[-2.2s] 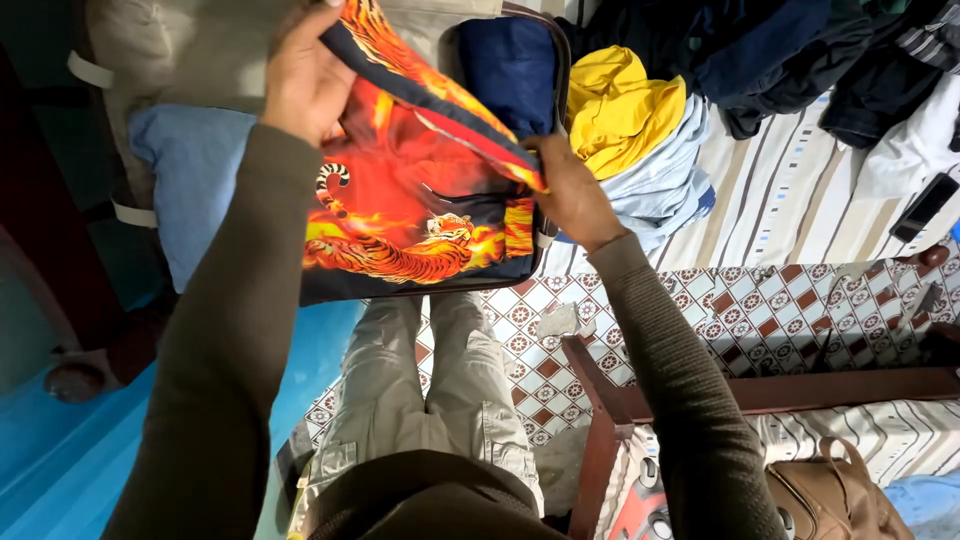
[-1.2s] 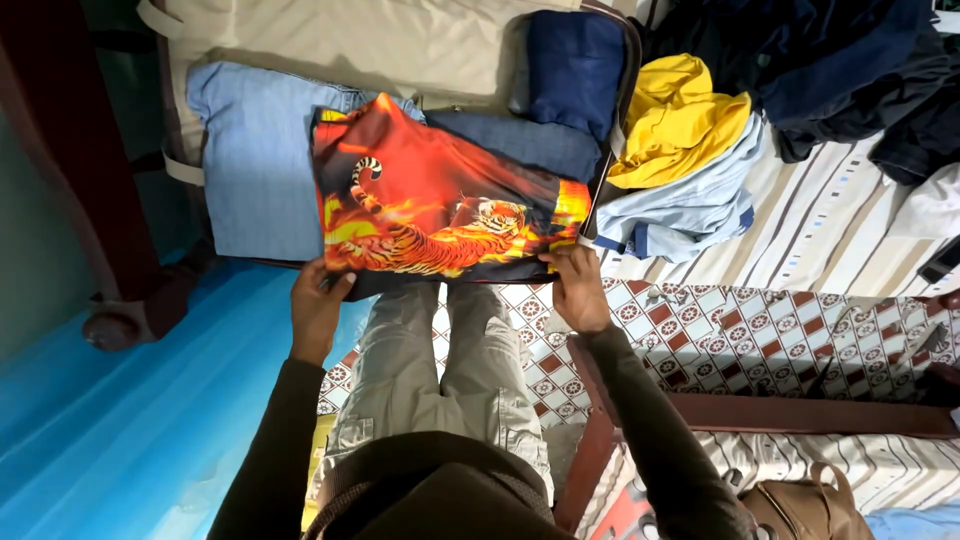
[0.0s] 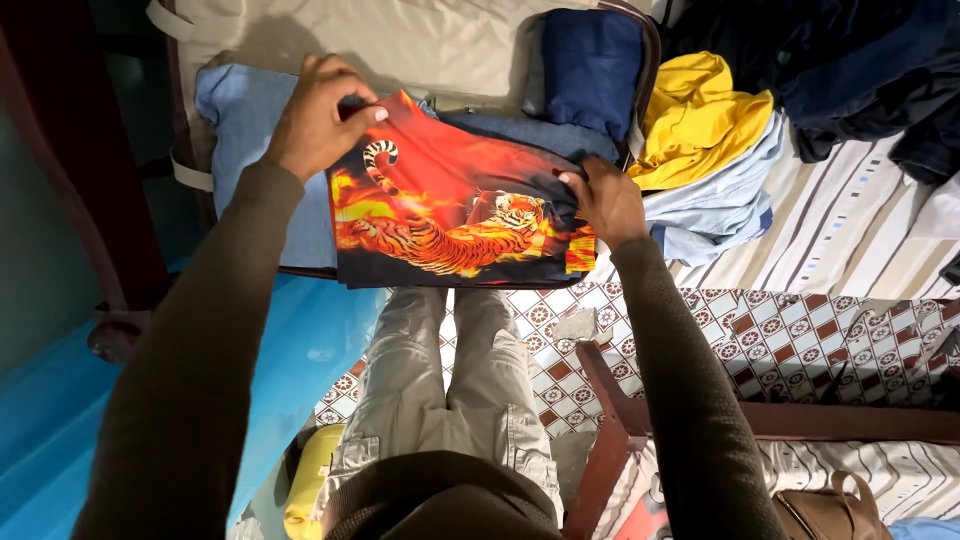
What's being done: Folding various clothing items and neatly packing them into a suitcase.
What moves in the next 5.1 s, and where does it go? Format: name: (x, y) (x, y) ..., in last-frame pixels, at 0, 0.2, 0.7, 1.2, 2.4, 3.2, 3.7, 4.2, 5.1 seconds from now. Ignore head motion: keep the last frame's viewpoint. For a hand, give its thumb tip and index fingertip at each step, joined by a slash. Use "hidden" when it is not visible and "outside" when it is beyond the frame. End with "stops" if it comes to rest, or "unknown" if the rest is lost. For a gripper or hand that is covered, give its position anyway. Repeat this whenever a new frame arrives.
red tiger-print shorts: (454, 202) (457, 199) (460, 191) (461, 194) (431, 179) (458, 192) (483, 223) (482, 226) (490, 289)
left hand: (382, 115)/(366, 103) (379, 144)/(365, 118) (370, 131)/(349, 122) (387, 136)/(366, 116) (350, 132)/(308, 103) (434, 240)/(461, 203) (499, 202)/(500, 157) (528, 222)/(492, 230) (425, 289)/(423, 277)
right hand: (563, 176)/(583, 172) (571, 174)/(585, 162) (449, 266)/(457, 195) (441, 281)/(434, 218) (455, 115)/(464, 83) (555, 237)/(570, 215) (534, 303)/(542, 287) (537, 272)/(522, 264) (626, 360)/(565, 299)

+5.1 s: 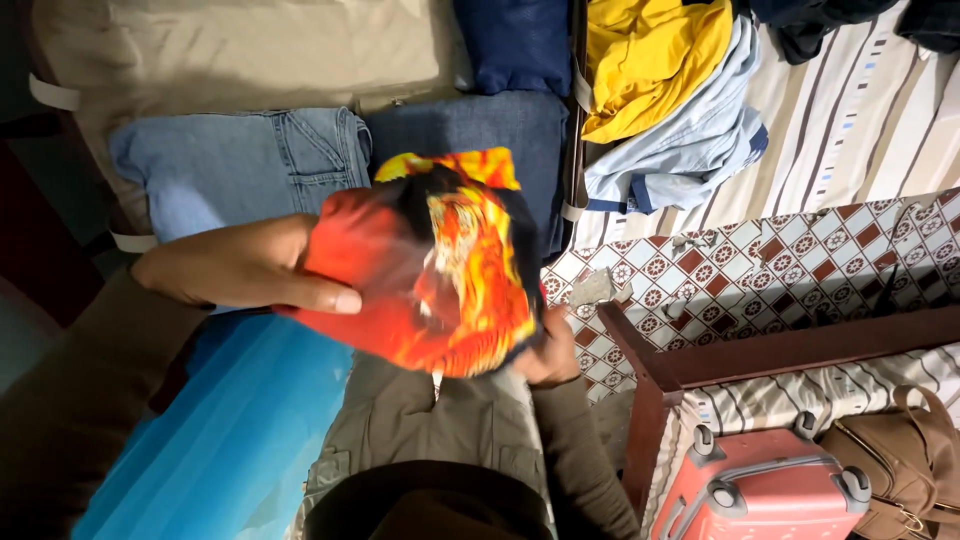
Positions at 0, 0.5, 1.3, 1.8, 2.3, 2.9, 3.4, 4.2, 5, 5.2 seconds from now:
red tiger-print shorts: (427, 270) (433, 191) (397, 278) (446, 124) (466, 141) (455, 261) (440, 253) (443, 350) (435, 126) (435, 126)
left hand: (351, 289)/(361, 275) (359, 194)/(391, 186) (310, 172)/(316, 167) (320, 101)/(325, 109) (384, 200)/(341, 171) (320, 275)/(332, 202) (386, 322)/(376, 265) (359, 395)/(360, 368) (342, 96)/(319, 66) (417, 229)/(405, 226)
right hand: (593, 309)/(518, 258) (532, 238)/(526, 217) (521, 241)/(521, 221) (599, 144)/(615, 158) (578, 194)/(626, 144) (599, 281)/(582, 219) (557, 315)/(549, 277) (540, 386)/(532, 364) (523, 72)/(545, 36) (507, 167)/(516, 161)

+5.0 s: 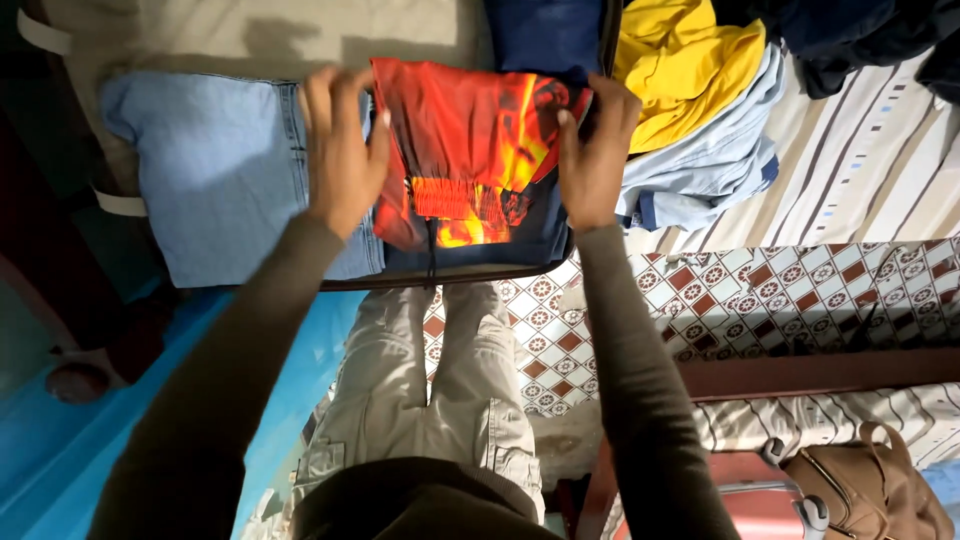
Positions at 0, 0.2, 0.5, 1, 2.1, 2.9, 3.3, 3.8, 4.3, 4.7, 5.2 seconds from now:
red tiger-print shorts: (473, 150) (467, 147) (469, 154) (461, 157) (455, 162) (469, 157) (474, 163) (460, 159) (455, 180) (457, 197) (440, 272)
left hand: (384, 106)/(368, 75) (433, 244)/(420, 240) (447, 280)/(416, 260) (460, 272)/(458, 266) (409, 128)/(394, 115) (404, 177)/(403, 134) (427, 187)/(419, 136) (429, 167)/(445, 134) (413, 158)/(429, 156) (418, 170)/(394, 120) (455, 259)/(476, 182)
right hand: (566, 111)/(593, 80) (532, 197)/(542, 192) (513, 216)/(526, 211) (505, 218)/(518, 229) (554, 146)/(564, 107) (518, 185)/(535, 158) (509, 193)/(531, 153) (432, 208)/(477, 144) (496, 214)/(515, 180) (449, 246)/(452, 223) (450, 283)/(444, 239)

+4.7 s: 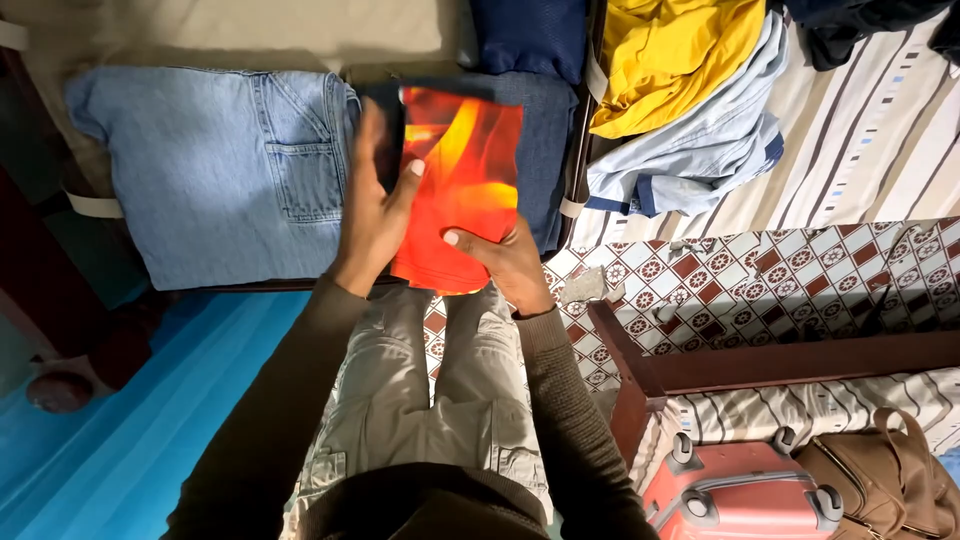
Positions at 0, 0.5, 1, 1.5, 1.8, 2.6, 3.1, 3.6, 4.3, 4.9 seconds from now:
red tiger-print shorts: (454, 187) (441, 263) (452, 260) (440, 165) (461, 96) (400, 64) (423, 36) (429, 33) (393, 57) (453, 45)
left hand: (414, 161)/(386, 112) (456, 248)/(473, 170) (393, 176)/(490, 191) (359, 131)/(435, 102) (409, 123)/(386, 54) (374, 37)/(380, 13) (427, 37)/(416, 17) (418, 53)/(399, 7) (446, 129)/(446, 70) (626, 269)/(636, 246)
right hand: (449, 238)/(451, 215) (452, 274)/(443, 230) (455, 198)/(476, 162) (403, 266)/(465, 137) (478, 139)/(475, 115) (407, 20)/(418, 6) (409, 100)/(421, 45) (402, 123)/(430, 67) (460, 286)/(470, 254) (706, 246)/(732, 226)

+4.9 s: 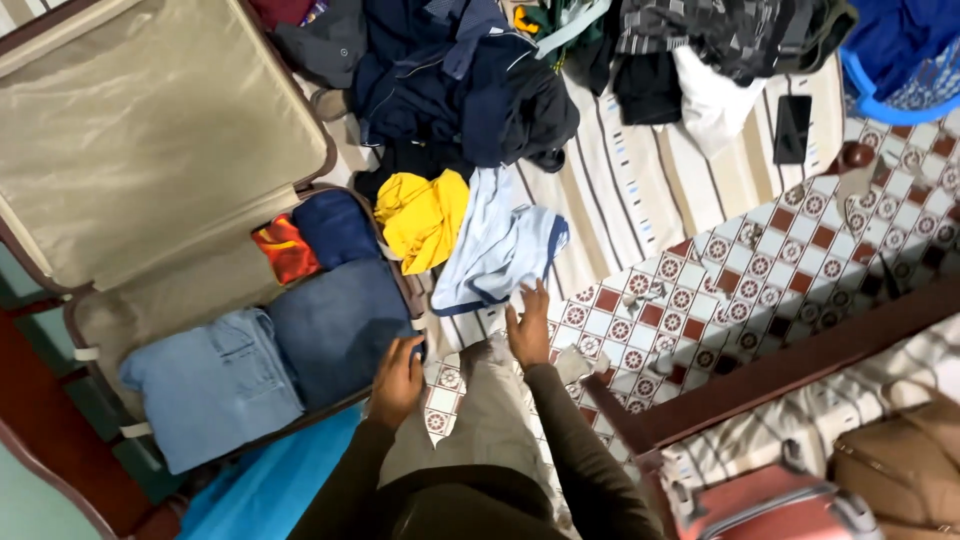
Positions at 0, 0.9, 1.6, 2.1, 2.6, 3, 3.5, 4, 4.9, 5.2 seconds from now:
yellow garment: (422, 218) (448, 218) (591, 218) (588, 229) stops
light blue garment with navy trim: (499, 243) (541, 182) (617, 160) stops
small black garment: (411, 162) (411, 162) (411, 162) (553, 236) (531, 263) (538, 282) (439, 312) (391, 427) (434, 451) (425, 497)
left hand: (417, 356)/(420, 336) (498, 216)/(478, 204) (544, 266)/(529, 226) (586, 277)/(582, 270) (521, 310)/(514, 290) (504, 296)/(507, 288) outside outside (420, 532)/(389, 453) outside
right hand: (507, 305)/(525, 280) (594, 190)/(583, 183) (574, 233)/(569, 238) (571, 230)/(550, 222) (573, 199)/(546, 195) (623, 248)/(576, 228) (451, 530)/(426, 483) outside outside outside

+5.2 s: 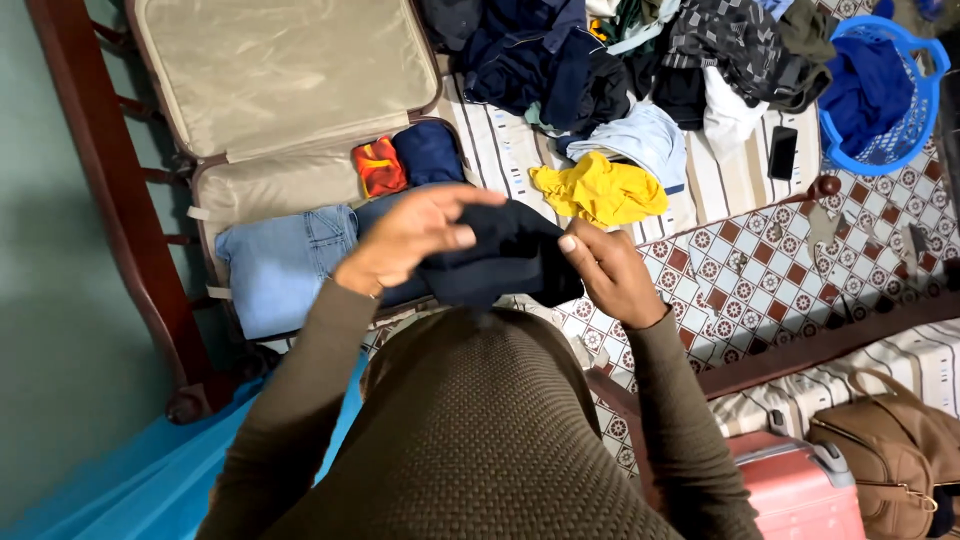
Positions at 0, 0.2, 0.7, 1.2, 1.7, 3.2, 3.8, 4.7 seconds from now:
small black garment: (502, 255) (465, 230) (505, 256) (500, 249) (459, 188) (498, 231) (545, 229) (513, 216)
left hand: (475, 249)/(504, 206) (448, 193)/(473, 143) (563, 366)/(601, 317) (506, 245)/(529, 206) (353, 177)/(338, 118) (473, 221)/(441, 184) (481, 229)/(473, 233) (569, 272)/(567, 245)
right hand: (564, 239)/(576, 256) (532, 258)/(506, 246) (477, 237)/(466, 198) (501, 204)/(477, 184) (625, 232)/(601, 205) (505, 226)/(502, 181) (609, 202)/(634, 143) (559, 253)/(546, 186)

